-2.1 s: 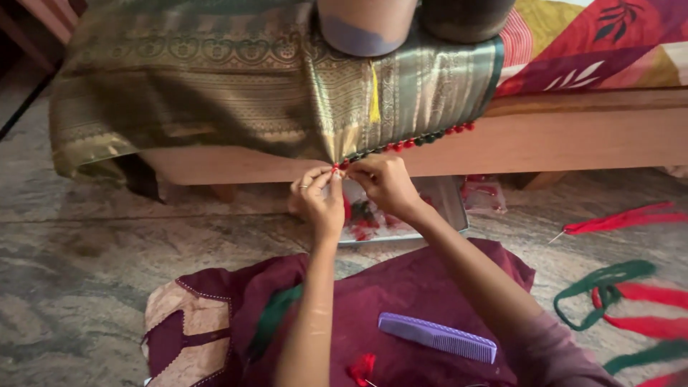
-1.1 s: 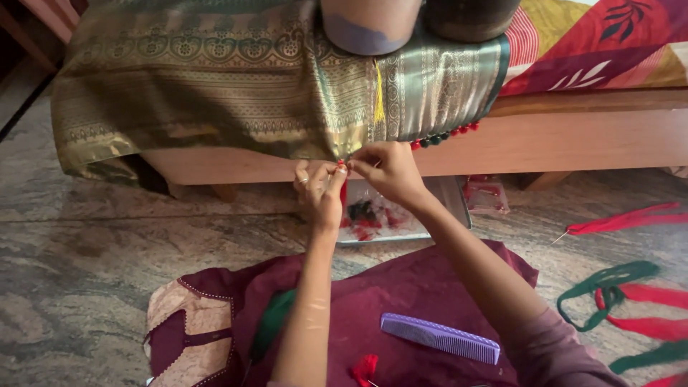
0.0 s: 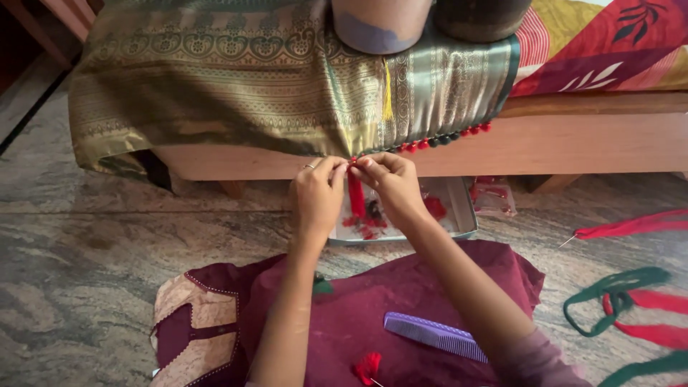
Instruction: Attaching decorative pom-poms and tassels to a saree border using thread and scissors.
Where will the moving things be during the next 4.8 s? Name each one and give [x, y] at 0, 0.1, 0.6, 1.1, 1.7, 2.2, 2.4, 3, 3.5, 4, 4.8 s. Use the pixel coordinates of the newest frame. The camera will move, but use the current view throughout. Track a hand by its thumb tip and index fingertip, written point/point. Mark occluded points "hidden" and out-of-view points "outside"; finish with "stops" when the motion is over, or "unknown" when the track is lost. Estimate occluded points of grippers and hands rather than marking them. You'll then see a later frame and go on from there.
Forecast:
red thread bundle with needle: [356, 193] [354, 194] [358, 198] [357, 194] [358, 190] [359, 196] [357, 192] [361, 201] [349, 197] [361, 179] [358, 186]
left hand: [343, 163]/[343, 162] [342, 164]/[342, 164] [347, 165]/[345, 161] [347, 162]/[347, 163] [338, 160]/[336, 162] [352, 162]/[350, 158] [349, 158]/[348, 154] [353, 159]/[342, 156] [341, 158]/[342, 156] [335, 147]/[334, 149] [329, 132]/[341, 151]
right hand: [364, 160]/[359, 162] [359, 166]/[357, 165] [359, 166]/[360, 158] [360, 168]/[360, 160] [365, 167]/[366, 168] [365, 159]/[365, 155] [361, 156]/[360, 148] [361, 157]/[358, 153] [355, 167]/[353, 158] [367, 148]/[371, 147] [367, 143]/[368, 146]

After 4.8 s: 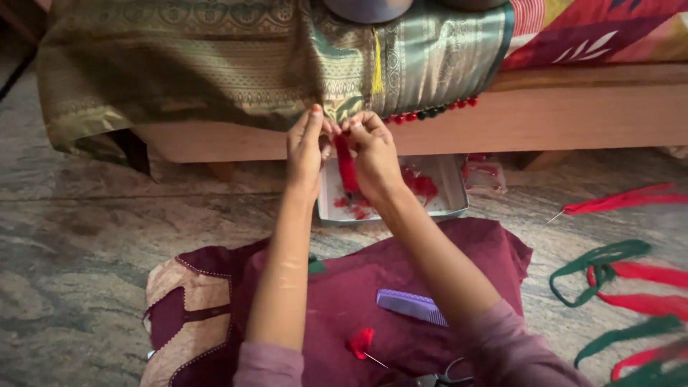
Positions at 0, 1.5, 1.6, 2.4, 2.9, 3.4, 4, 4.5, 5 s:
red thread bundle with needle: [346, 164] [342, 157] [341, 159] [345, 159] [337, 167] [335, 176] [334, 162] [334, 162] [339, 169]
black-handled metal scissors: [435, 379] [422, 379] [420, 379] [416, 242] [404, 216] [407, 213] [407, 214] [428, 193] [437, 193]
green and gold silk saree: [277, 62] [292, 101] [292, 101] [292, 101] [292, 101] [292, 101] [292, 101] [292, 101] [285, 88]
left hand: [315, 109]/[328, 128] [326, 140]/[327, 143] [327, 141]/[328, 144] [326, 142]/[328, 142] [318, 145]/[319, 145] [315, 149]/[314, 149] [316, 149]/[312, 144] [315, 137]/[315, 134] [332, 135]/[342, 143]
right hand: [354, 120]/[355, 123] [466, 382]/[451, 355] outside/[454, 366] [428, 261]/[436, 264] [414, 228]/[423, 235] [407, 232]/[420, 236] [410, 236]/[417, 238] [436, 225]/[454, 223] [448, 223]/[475, 211]

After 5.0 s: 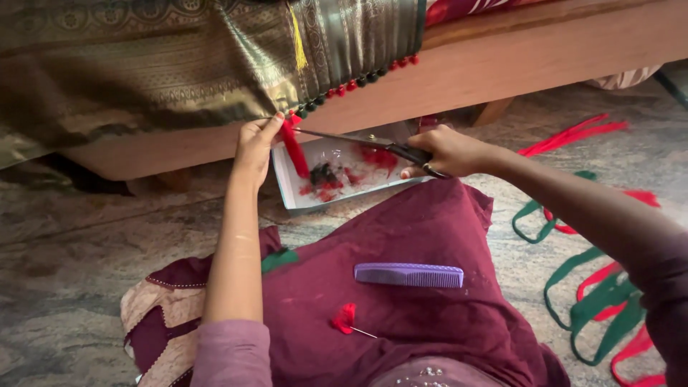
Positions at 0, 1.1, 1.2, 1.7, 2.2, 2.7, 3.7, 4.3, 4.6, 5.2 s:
red thread bundle with needle: [295, 148] [288, 162] [287, 167] [286, 159] [286, 162] [286, 178] [310, 178] [382, 215] [377, 207] [377, 207]
black-handled metal scissors: [382, 146] [346, 118] [344, 118] [339, 115] [342, 118] [349, 129] [397, 311] stops
left hand: [280, 114]/[292, 122] [278, 132]/[290, 128] [278, 133]/[288, 128] [281, 134]/[293, 134] [282, 133]/[293, 132] [281, 141]/[291, 142] [291, 153]/[299, 152] [274, 170]/[273, 171] [252, 131]/[261, 125] [249, 120]/[256, 118]
right hand: [403, 177]/[428, 162] [383, 146]/[395, 121] [381, 146]/[396, 121] [381, 144]/[398, 118] [389, 145]/[401, 125] [382, 157]/[397, 140] [336, 214]/[337, 216] [449, 277]/[436, 267] [422, 236]/[422, 231] [314, 117]/[306, 118]

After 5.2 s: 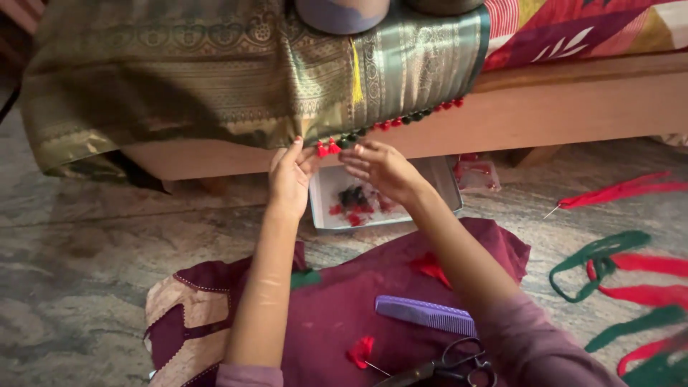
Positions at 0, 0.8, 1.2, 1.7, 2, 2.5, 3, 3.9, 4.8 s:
red thread bundle with needle: [430, 268] [430, 268] [430, 268] [430, 268] [430, 268] [430, 268] [430, 268] [430, 268] [389, 243]
left hand: [296, 140]/[302, 140] [327, 146]/[328, 150] [330, 146]/[326, 155] [343, 141]/[345, 142] [358, 140]/[357, 141] [296, 142]/[352, 123] [292, 141]/[354, 129] [368, 137]/[367, 144] [306, 145]/[302, 145]
right hand: [359, 145]/[350, 144] [368, 129]/[360, 134] [395, 121]/[392, 123] [396, 122]/[396, 127] [398, 122]/[395, 128] [414, 119]/[408, 121] [490, 98]/[482, 101] [467, 292]/[481, 289] [368, 210]/[368, 206]

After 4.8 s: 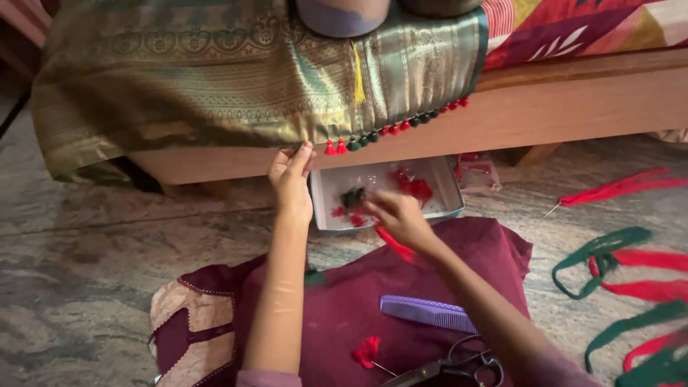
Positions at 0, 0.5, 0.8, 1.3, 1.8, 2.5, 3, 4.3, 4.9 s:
red thread bundle with needle: [394, 243] [324, 212] [329, 193] [325, 199] [314, 200] [318, 204] [300, 191] [319, 181] [306, 180]
left hand: [307, 147]/[303, 148] [311, 147]/[306, 141] [311, 146]/[306, 146] [310, 147]/[306, 145] [303, 147]/[302, 149] [311, 146]/[300, 152] [312, 148]/[306, 146] [314, 148]/[323, 141] [309, 145]/[322, 142]
right hand: [369, 210]/[370, 207] [331, 174]/[329, 173] [330, 162]/[327, 160] [327, 162]/[323, 160] [322, 160]/[317, 161] [323, 166]/[320, 165] [326, 160]/[349, 138] [322, 129]/[321, 121] [322, 111]/[322, 111]

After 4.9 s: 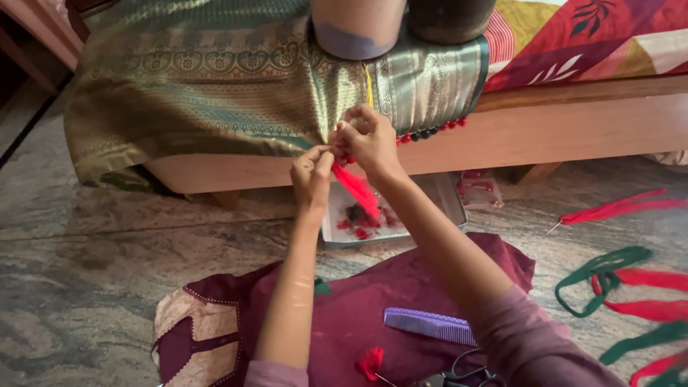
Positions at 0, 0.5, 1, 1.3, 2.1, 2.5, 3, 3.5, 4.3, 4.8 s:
red thread bundle with needle: [354, 187] [334, 158] [332, 124] [330, 119] [331, 180] [337, 179] [338, 174] [339, 175] [337, 188] [335, 189]
purple plastic comb: [433, 326] [433, 326] [433, 326] [433, 326] [433, 326] [433, 326] [433, 326] [433, 326] [446, 200] [429, 202]
left hand: [329, 154]/[342, 151] [321, 159]/[340, 152] [323, 162]/[339, 157] [331, 166]/[336, 154] [327, 167]/[316, 175] [332, 176]/[327, 176] [331, 164]/[337, 167] [331, 165]/[337, 165] [330, 167]/[336, 168] [325, 169]/[330, 168]
right hand: [344, 121]/[343, 122] [348, 81]/[340, 79] [346, 23]/[348, 23] [345, 22]/[346, 23] [335, 216]/[335, 219] [333, 161]/[331, 169] [338, 176]/[331, 179] [338, 180]/[334, 181] [389, 205]/[375, 194] [387, 199]/[382, 189]

